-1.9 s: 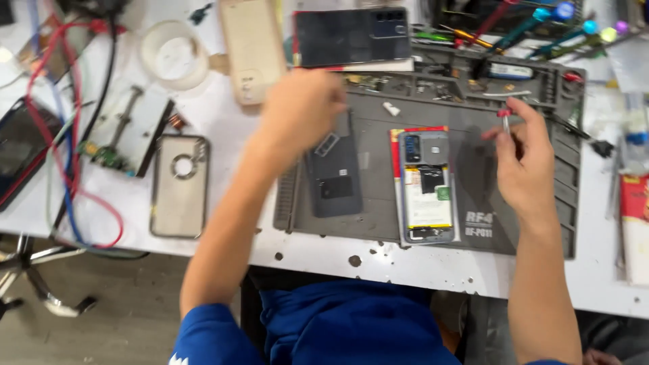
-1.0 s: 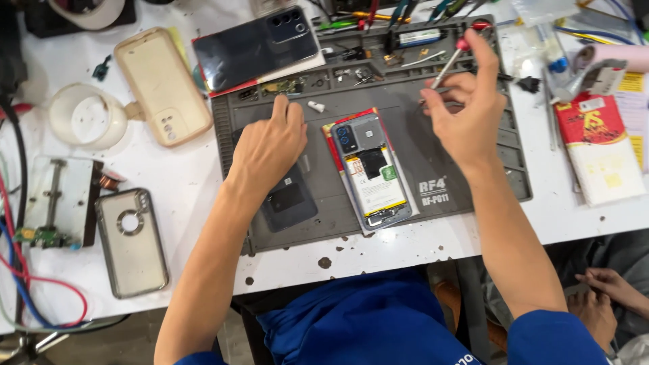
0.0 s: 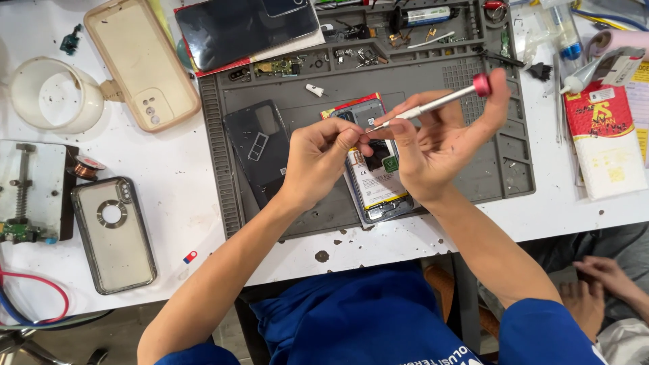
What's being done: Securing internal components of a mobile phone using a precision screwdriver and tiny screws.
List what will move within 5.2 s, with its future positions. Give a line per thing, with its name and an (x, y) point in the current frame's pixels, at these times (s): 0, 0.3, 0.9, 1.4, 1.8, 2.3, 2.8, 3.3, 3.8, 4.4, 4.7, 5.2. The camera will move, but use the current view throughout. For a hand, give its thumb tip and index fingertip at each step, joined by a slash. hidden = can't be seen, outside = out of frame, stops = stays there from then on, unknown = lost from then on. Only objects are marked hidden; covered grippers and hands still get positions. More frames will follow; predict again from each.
silver precision screwdriver with red cap: (431, 105) (425, 102) (378, 72) (364, 78) (374, 80) (380, 82) (380, 91) (384, 86) (412, 94) (397, 102) (370, 82) (369, 79)
left hand: (355, 128)/(365, 142) (354, 125)/(362, 137) (331, 119)/(353, 104) (314, 100)/(328, 84) (258, 133)/(261, 132) (256, 157)/(257, 152) (263, 144)/(251, 156) (311, 122)/(308, 127) (335, 116)/(341, 132) (340, 118)/(341, 129) (319, 118)/(340, 112) (322, 134)/(354, 106)
right hand: (396, 115)/(490, 78) (391, 116)/(474, 79) (362, 89)/(404, 42) (361, 78)/(382, 52) (374, 77)/(403, 52) (372, 85)/(392, 73) (376, 87)/(386, 72) (373, 80)/(388, 67) (374, 111)/(463, 54) (383, 108)/(438, 80) (361, 91)/(396, 57) (368, 87)/(386, 48)

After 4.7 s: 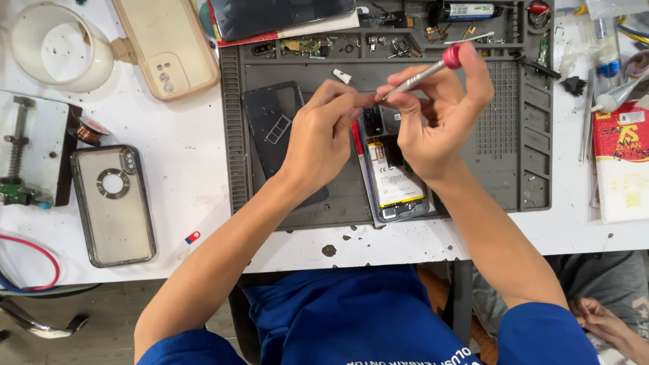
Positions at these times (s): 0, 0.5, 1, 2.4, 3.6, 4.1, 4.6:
silver precision screwdriver with red cap: (419, 78) (412, 75) (412, 69) (380, 100) (402, 98) (394, 103) (393, 101)
left hand: (349, 110)/(372, 106) (346, 126)/(383, 101) (347, 110)/(375, 98) (343, 115)/(362, 108) (265, 88)/(271, 81) (269, 116)/(278, 120) (266, 96)/(262, 98)
right hand: (404, 87)/(457, 53) (408, 83)/(440, 42) (396, 76)/(447, 37) (362, 112)/(385, 79) (403, 97)/(434, 83) (402, 98)/(426, 95) (389, 107)/(417, 92)

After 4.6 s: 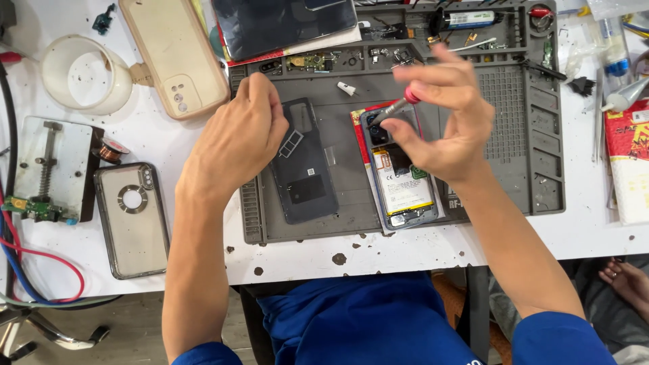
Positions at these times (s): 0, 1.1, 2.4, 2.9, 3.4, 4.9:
silver precision screwdriver with red cap: (392, 108) (490, 101) (406, 123) (384, 133) (570, 46) (462, 145)
left hand: (272, 108)/(267, 111) (374, 124)/(382, 133) (370, 121)/(382, 127) (366, 125)/(370, 140) (339, 107)/(335, 131) (382, 122)/(386, 141)
right hand: (389, 114)/(415, 99) (482, 103)/(557, 78) (381, 137)/(381, 133) (381, 137)/(384, 147) (554, 54)/(525, 54) (431, 143)/(535, 156)

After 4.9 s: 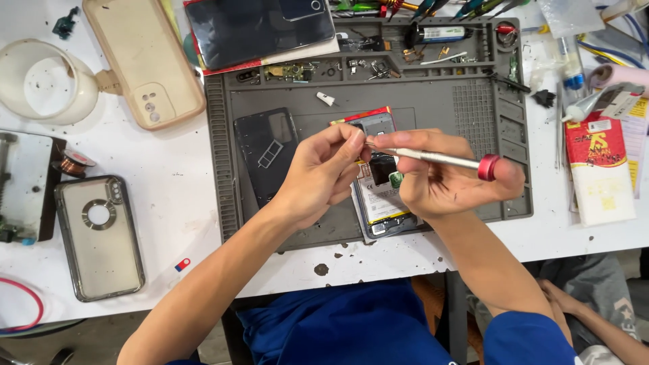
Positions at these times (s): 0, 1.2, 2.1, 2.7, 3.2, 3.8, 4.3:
silver precision screwdriver with red cap: (434, 158) (420, 88) (419, 106) (406, 109) (418, 115) (427, 96) (413, 100)
left hand: (358, 134)/(362, 152) (239, 82)/(278, 80) (233, 133)/(237, 132) (245, 200)/(246, 194) (223, 216)/(236, 209) (344, 100)/(330, 113) (348, 124)/(344, 125)
right hand: (406, 155)/(502, 170) (397, 99)/(451, 55) (421, 98)/(444, 90) (415, 108)/(431, 100) (405, 120)/(429, 111) (417, 101)/(441, 84) (408, 105)/(425, 89)

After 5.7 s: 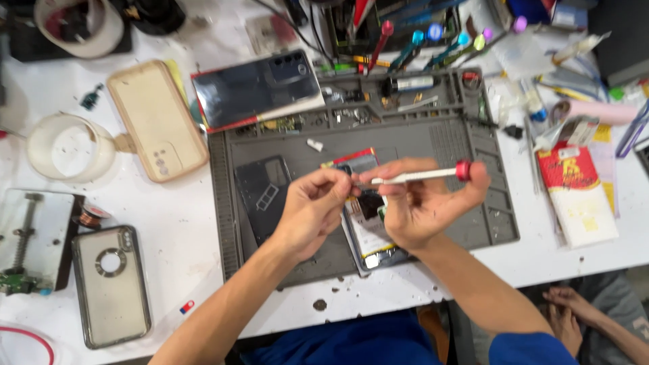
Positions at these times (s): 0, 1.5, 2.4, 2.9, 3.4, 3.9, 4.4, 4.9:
silver precision screwdriver with red cap: (418, 176) (423, 183) (407, 156) (409, 166) (368, 146) (351, 152) (342, 152) (364, 152)
left hand: (347, 176)/(352, 183) (349, 181)/(358, 187) (342, 170)/(348, 177) (350, 178)/(352, 181) (316, 175)/(339, 166) (313, 173)/(336, 165) (320, 171)/(337, 165) (278, 157)/(286, 151)
right hand: (389, 180)/(484, 164) (392, 179)/(480, 186) (381, 161)/(457, 130) (381, 173)/(447, 159) (354, 153)/(387, 122) (343, 158)/(362, 133) (331, 164)/(341, 139) (356, 155)/(369, 140)

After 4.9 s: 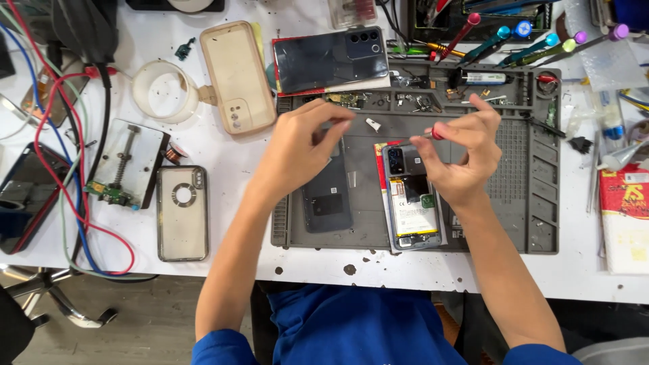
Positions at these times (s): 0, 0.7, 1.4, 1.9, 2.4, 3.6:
silver precision screwdriver with red cap: (424, 135) (419, 134) (422, 133) (412, 132) (468, 203) (480, 188)
opened phone with exposed battery: (412, 197) (412, 197) (412, 197) (412, 197) (411, 193) (418, 171)
flat red and white packet: (383, 195) (383, 195) (383, 195) (383, 195) (385, 191) (394, 166)
left hand: (343, 126)/(352, 122) (302, 163)/(301, 164) (308, 168)/(307, 160) (369, 129)/(363, 138) (399, 245)/(391, 248) (393, 223)/(394, 226)
right hand: (415, 136)/(432, 124) (421, 132)/(435, 124) (415, 131)/(431, 120) (397, 141)/(426, 109) (461, 203)/(488, 169) (465, 193)/(507, 180)

